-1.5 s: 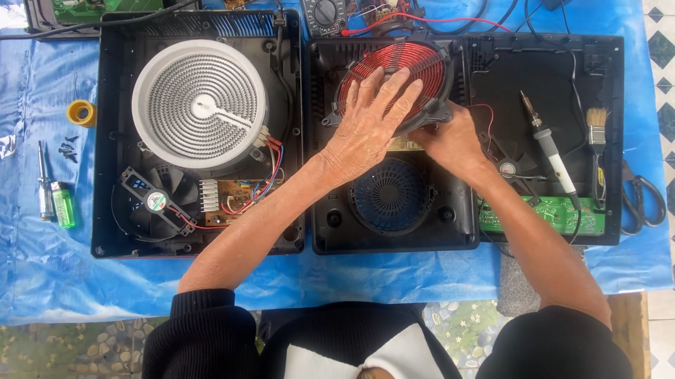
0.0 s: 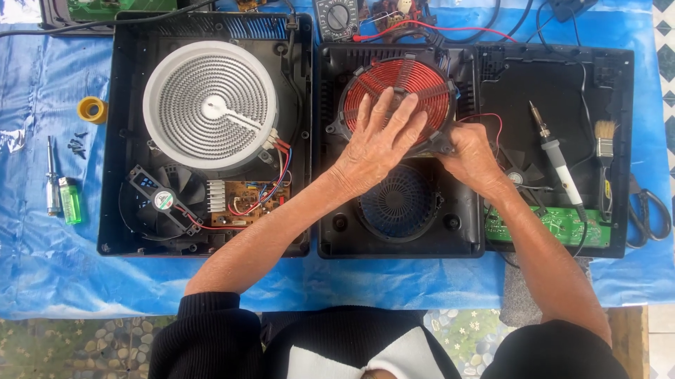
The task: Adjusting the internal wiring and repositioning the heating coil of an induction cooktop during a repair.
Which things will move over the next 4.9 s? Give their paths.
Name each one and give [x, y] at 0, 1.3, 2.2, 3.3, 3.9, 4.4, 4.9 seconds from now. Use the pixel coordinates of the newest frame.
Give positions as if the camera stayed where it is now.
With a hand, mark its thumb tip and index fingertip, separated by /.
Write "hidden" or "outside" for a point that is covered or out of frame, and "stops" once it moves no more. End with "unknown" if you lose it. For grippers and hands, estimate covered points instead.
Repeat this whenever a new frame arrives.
red copper induction coil: [398, 103] [390, 107] [392, 108] [398, 117] [405, 115] [401, 116] [394, 120]
left hand: [401, 135]/[424, 114] [393, 136]/[416, 115] [408, 137]/[425, 124] [408, 155]/[425, 142] [418, 157]/[433, 144] [410, 156]/[430, 143] [412, 193]/[424, 148]
right hand: [421, 146]/[425, 149] [413, 149]/[424, 137] [432, 117]/[441, 92] [437, 141]/[447, 111] [445, 144]/[457, 114] [440, 144]/[452, 115] [436, 134]/[442, 105]

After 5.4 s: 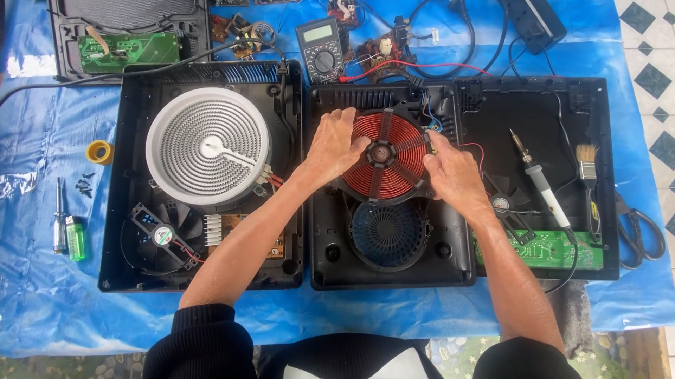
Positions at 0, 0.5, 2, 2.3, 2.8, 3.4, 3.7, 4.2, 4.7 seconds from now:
left hand: [365, 145]/[354, 116] [368, 143]/[351, 123] [371, 139]/[354, 134] [364, 140]/[351, 138] [361, 136]/[348, 136] [366, 143]/[349, 129] stops
right hand: [429, 157]/[427, 134] [437, 145]/[433, 126] [426, 162]/[436, 141] [428, 161]/[431, 140] [432, 160]/[430, 144] [429, 156]/[433, 136] [431, 153]/[433, 137] [434, 125]/[427, 118] [399, 99]/[400, 101]

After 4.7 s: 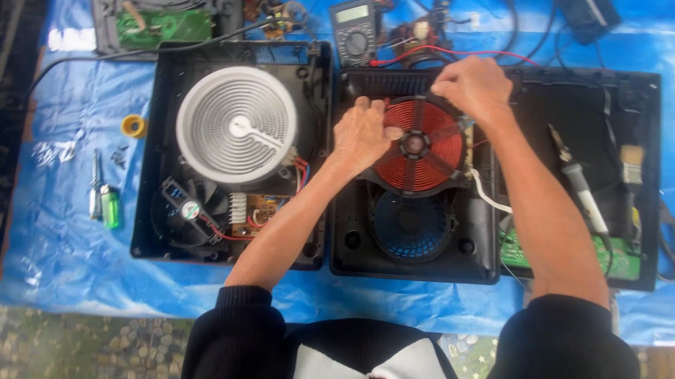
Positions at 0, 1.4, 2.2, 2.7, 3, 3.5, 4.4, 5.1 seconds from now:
small paintbrush: [632, 182] [632, 182] [632, 182] [632, 182] [632, 182] [632, 182] [578, 164] [407, 195]
left hand: [395, 128]/[380, 113] [367, 183]/[387, 133] [384, 256]/[392, 181] [381, 279]/[373, 249] [379, 265]/[373, 247] [383, 272]/[378, 252] [368, 186]/[374, 172] [361, 148]/[367, 144]
right hand: [433, 87]/[434, 89] [437, 95]/[433, 91] [458, 225]/[473, 183] [450, 267]/[439, 246] [445, 255]/[439, 232] [659, 240]/[663, 229] [601, 215]/[611, 201] [409, 201]/[401, 202]

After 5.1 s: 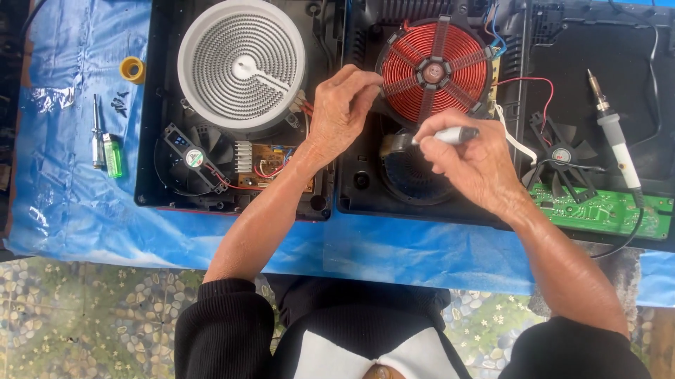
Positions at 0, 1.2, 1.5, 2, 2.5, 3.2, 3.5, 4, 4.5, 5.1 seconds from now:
small paintbrush: [424, 139] [395, 193] [399, 183] [443, 190] [462, 190] [501, 208] [523, 221] [531, 209] [486, 261] [523, 267]
left hand: [375, 85]/[383, 79] [390, 119]/[385, 95] [391, 118]/[386, 94] [391, 117]/[388, 94] [393, 117]/[393, 96] stops
right hand: [428, 141]/[418, 144] [379, 203]/[385, 216] [383, 198]/[385, 206] [437, 204]/[471, 209] [464, 198]/[492, 214] [488, 215]/[484, 218] [516, 236]/[505, 239] [508, 224]/[504, 232] [474, 269]/[465, 273] [519, 260]/[512, 264]

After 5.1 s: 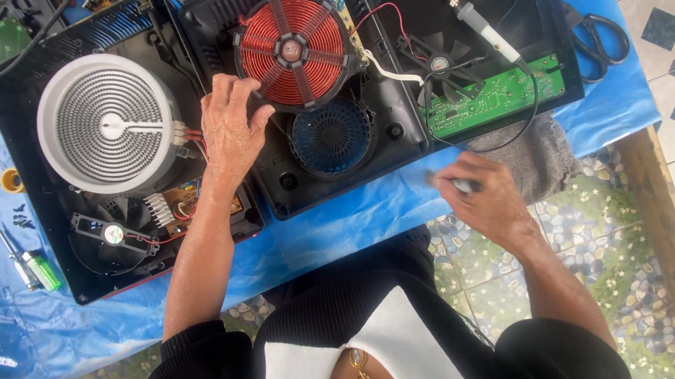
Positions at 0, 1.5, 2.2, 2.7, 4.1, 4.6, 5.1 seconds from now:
small paintbrush: [454, 182] [339, 145] outside outside outside outside [320, 55]
right hand: [441, 179]/[437, 186] [346, 156]/[344, 163] [308, 2]/outside outside outside outside [347, 58]/[340, 58]

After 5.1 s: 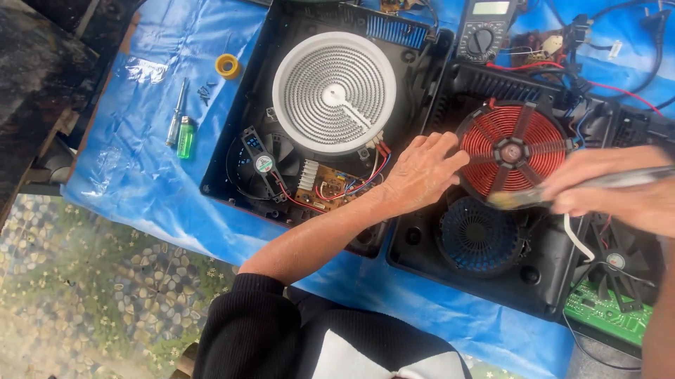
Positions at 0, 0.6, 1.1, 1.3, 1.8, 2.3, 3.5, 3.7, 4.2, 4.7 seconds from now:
small paintbrush: [559, 191] [525, 120] [614, 97] [612, 139] outside outside outside outside outside hidden
left hand: [451, 176]/[459, 161] [454, 185]/[467, 119] [453, 179]/[465, 148] [452, 179]/[464, 149] [489, 194]/[510, 108] [481, 198]/[513, 136] [457, 188]/[468, 139] stops
right hand: [559, 198]/[549, 191] [512, 128]/[508, 124] [585, 91]/[574, 96] [603, 131]/[600, 129] outside outside [500, 214]/[535, 135] stops

